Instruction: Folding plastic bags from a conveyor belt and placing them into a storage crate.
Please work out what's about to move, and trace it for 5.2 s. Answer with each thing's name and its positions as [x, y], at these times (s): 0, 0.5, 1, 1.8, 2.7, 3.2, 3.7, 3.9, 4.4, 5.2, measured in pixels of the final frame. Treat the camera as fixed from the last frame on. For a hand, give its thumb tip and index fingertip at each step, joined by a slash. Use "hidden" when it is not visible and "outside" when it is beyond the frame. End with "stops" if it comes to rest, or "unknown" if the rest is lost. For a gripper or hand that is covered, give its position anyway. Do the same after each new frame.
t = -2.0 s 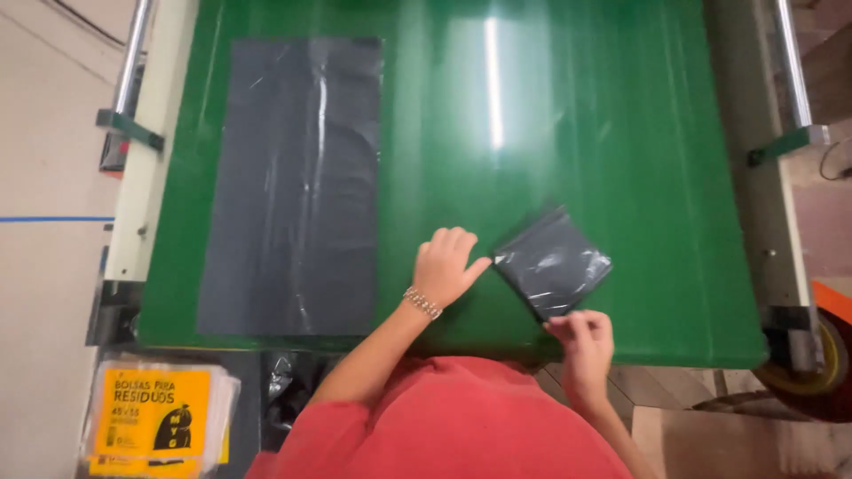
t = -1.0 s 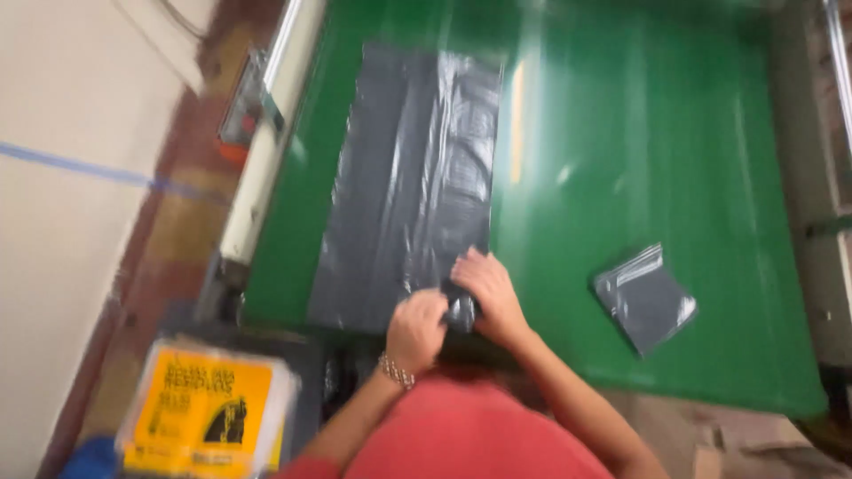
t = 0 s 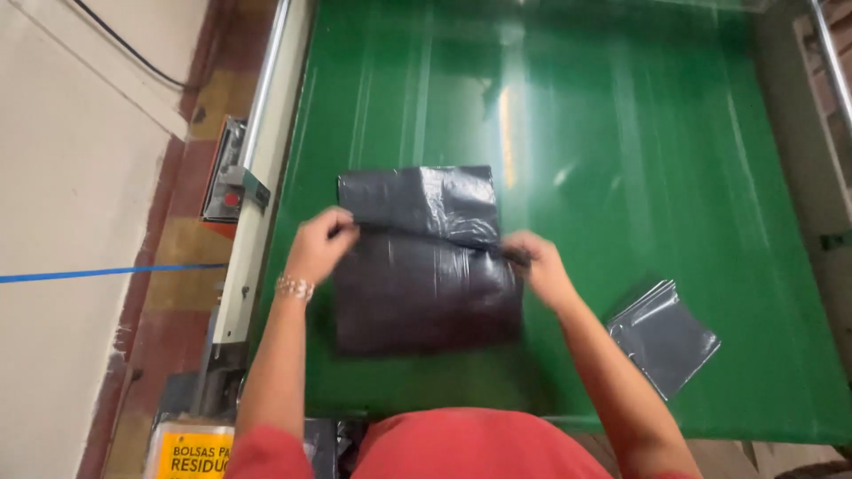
folded black plastic bag: [666, 338] [666, 338] [666, 338] [666, 338] [666, 338] [666, 338] [666, 338] [666, 338] [666, 338] [675, 375]
black plastic bag: [426, 259] [421, 252] [420, 255] [413, 283] [408, 286] [435, 328] [453, 307] [450, 308] [553, 334] [639, 339]
left hand: [356, 238]/[354, 230] [359, 188]/[352, 185] [403, 210]/[383, 198] [319, 246]/[346, 248] [365, 330]/[361, 299] [428, 326]/[418, 351] [434, 293]/[416, 298] [437, 291]/[420, 291] [576, 344]/[561, 328] [651, 314]/[638, 312]
right hand: [501, 261]/[502, 253] [483, 190]/[494, 178] [462, 192]/[479, 168] [484, 310]/[477, 306] [450, 307]/[472, 260] [432, 386]/[420, 373] [477, 325]/[472, 326] [487, 342]/[484, 332] [589, 373]/[612, 353] [690, 374]/[738, 364]

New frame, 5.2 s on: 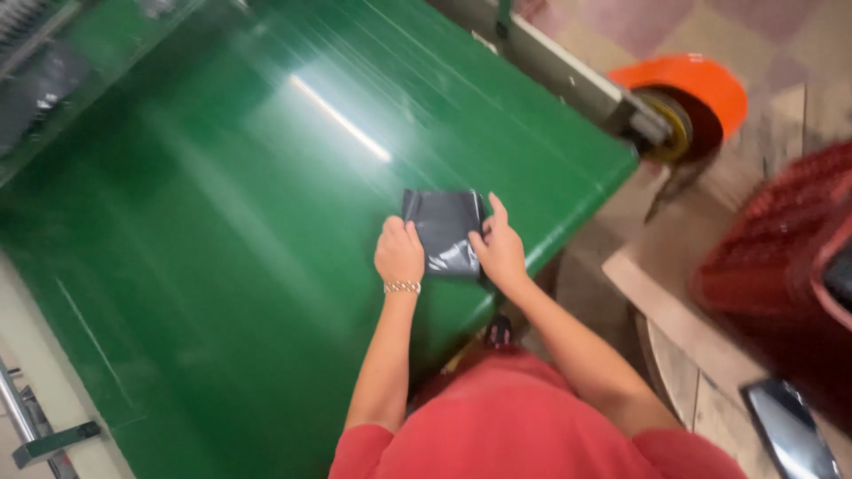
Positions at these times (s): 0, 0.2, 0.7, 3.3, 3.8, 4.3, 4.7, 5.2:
folded black plastic bag: [450, 261] [452, 269] [457, 290] [822, 213] hidden hidden hidden hidden
black plastic bag: [443, 233] [446, 235] [458, 266] [827, 209] hidden hidden hidden hidden
black plastic bag: hidden hidden hidden [395, 106] [395, 106] [395, 106] [411, 181] [403, 187]
left hand: [409, 221]/[402, 228] [422, 218]/[399, 216] [446, 270]/[434, 255] unknown
right hand: [471, 235]/[493, 196] [472, 238]/[489, 202] [464, 281]/[486, 220] outside outside [582, 279]/[569, 244] [508, 201]/[544, 171] [511, 198]/[523, 200]

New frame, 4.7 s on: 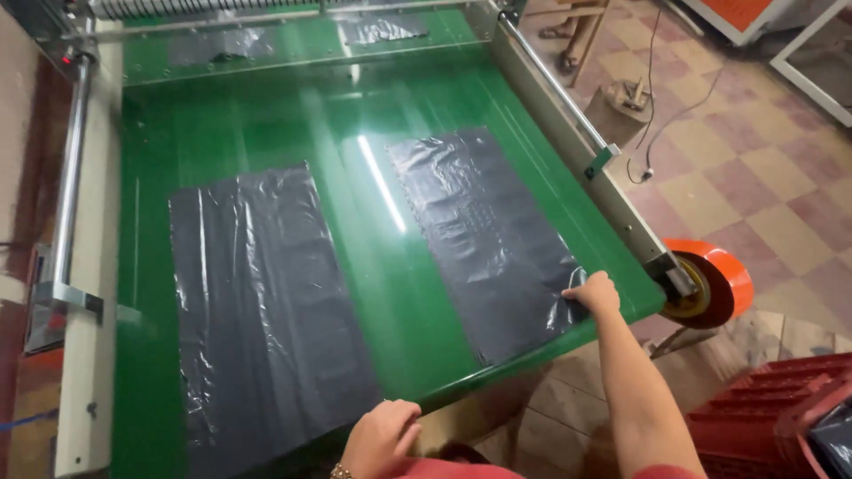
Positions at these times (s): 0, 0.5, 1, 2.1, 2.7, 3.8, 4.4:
black plastic bag: [490, 242] [484, 243] [504, 224] [479, 253] [473, 244] [494, 263] [492, 266]
left hand: [416, 428]/[416, 419] [509, 395]/[503, 355] [500, 328]/[498, 331] [423, 205]/[417, 199] [445, 222]/[449, 223] [487, 264]/[478, 236] [462, 304]/[454, 307]
right hand: [561, 293]/[596, 284] [567, 291]/[573, 299] [589, 265]/[592, 251] [497, 197]/[502, 172] [501, 191]/[496, 179] [476, 256]/[479, 229] [471, 321]/[463, 280]

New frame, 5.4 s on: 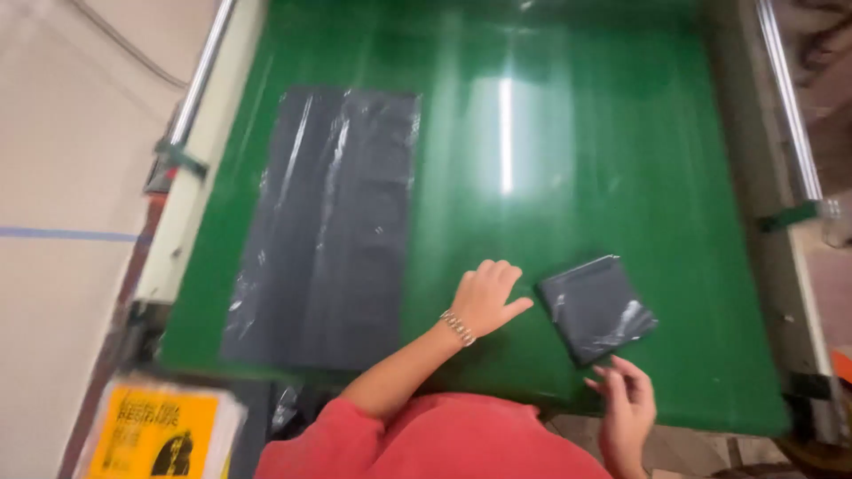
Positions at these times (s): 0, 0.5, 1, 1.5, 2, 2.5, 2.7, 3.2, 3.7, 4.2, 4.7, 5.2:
black plastic bag: [333, 229] [333, 229] [334, 214] [320, 226] [329, 225] [325, 232] [324, 242] [356, 204] [362, 190] [366, 210] [372, 219] [361, 239]
left hand: [531, 303]/[515, 278] [380, 401]/[356, 340] [356, 327]/[351, 321] [337, 381]/[320, 331] [332, 333]/[327, 325] [227, 354]/[244, 334] [219, 359]/[222, 353] [263, 146]/[265, 146] [285, 228]/[280, 224] [284, 233]/[274, 230] [369, 234]/[357, 200] [259, 187]/[310, 194]
right hand: [614, 373]/[615, 363] [389, 342]/[387, 301] [393, 341]/[389, 289] [343, 330]/[342, 321] [370, 330]/[373, 277] [350, 331]/[348, 332] [367, 348]/[367, 344] [404, 174]/[405, 168] [415, 216]/[434, 204] [423, 242]/[432, 218] [400, 159]/[408, 116] [387, 200]/[384, 193]

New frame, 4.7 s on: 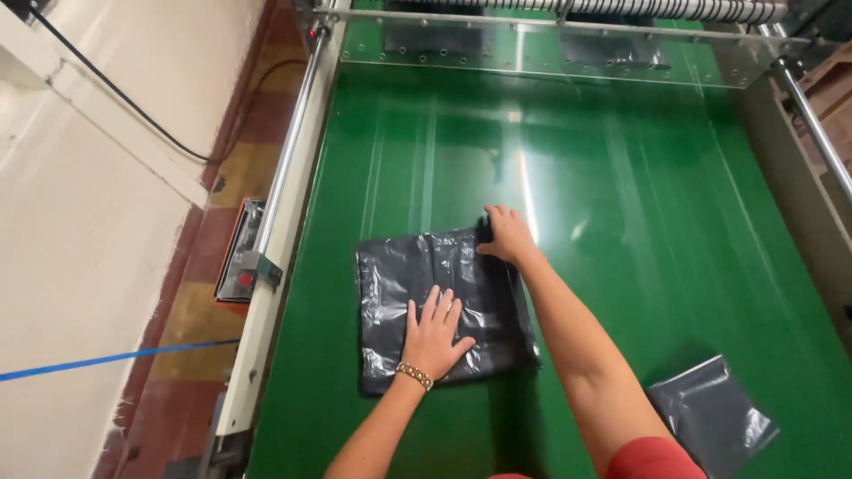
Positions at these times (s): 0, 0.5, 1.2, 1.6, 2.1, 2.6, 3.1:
black plastic bag: [446, 309] [446, 334] [446, 352] [464, 393] [481, 367] [568, 394] [720, 407]
left hand: [476, 340]/[458, 301] [351, 290]/[403, 295] [394, 394]/[390, 389] [458, 378]/[453, 404] [460, 344]/[443, 342] [551, 376]/[543, 366] [697, 361]/[682, 358]
right hand: [479, 250]/[486, 208] [495, 304]/[496, 298] [497, 394]/[481, 372] [460, 450]/[444, 442] [493, 392]/[490, 389] [564, 414]/[580, 395] [744, 430]/[799, 422]

